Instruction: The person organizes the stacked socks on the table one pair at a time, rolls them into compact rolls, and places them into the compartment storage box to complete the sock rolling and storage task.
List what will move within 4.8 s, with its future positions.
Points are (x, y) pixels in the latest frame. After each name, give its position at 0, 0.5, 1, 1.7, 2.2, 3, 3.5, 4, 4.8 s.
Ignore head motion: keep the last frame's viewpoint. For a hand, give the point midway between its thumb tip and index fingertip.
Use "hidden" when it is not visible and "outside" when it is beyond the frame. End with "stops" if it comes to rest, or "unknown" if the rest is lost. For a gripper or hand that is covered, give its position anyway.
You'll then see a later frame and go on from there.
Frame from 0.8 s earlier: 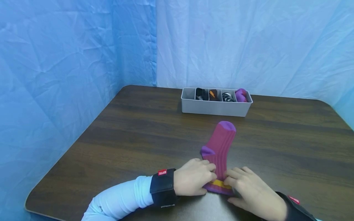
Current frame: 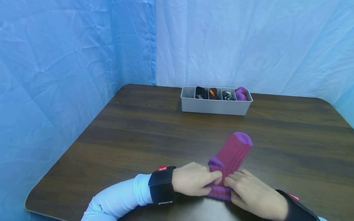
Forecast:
left hand: (210, 186) (213, 187) (212, 187) (214, 189) (215, 180) (213, 183) (212, 178) (210, 182) (214, 187)
right hand: (228, 191) (230, 189) (226, 199) (228, 190) (227, 184) (227, 184) (225, 183) (225, 187) (230, 180)

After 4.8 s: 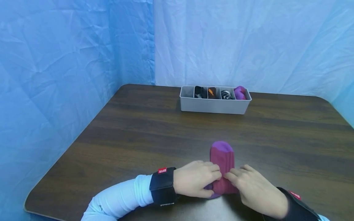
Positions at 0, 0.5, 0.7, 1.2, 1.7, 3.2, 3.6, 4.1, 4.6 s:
pair of magenta ribbed socks with purple toes and yellow cuffs: (223, 168) (221, 169) (220, 172) (223, 171) (221, 174) (222, 181) stops
left hand: (214, 187) (211, 182) (210, 182) (212, 183) (213, 179) (211, 188) (210, 187) (208, 184) (215, 175)
right hand: (229, 180) (223, 189) (225, 190) (227, 182) (224, 182) (225, 190) (226, 189) (227, 190) (228, 183)

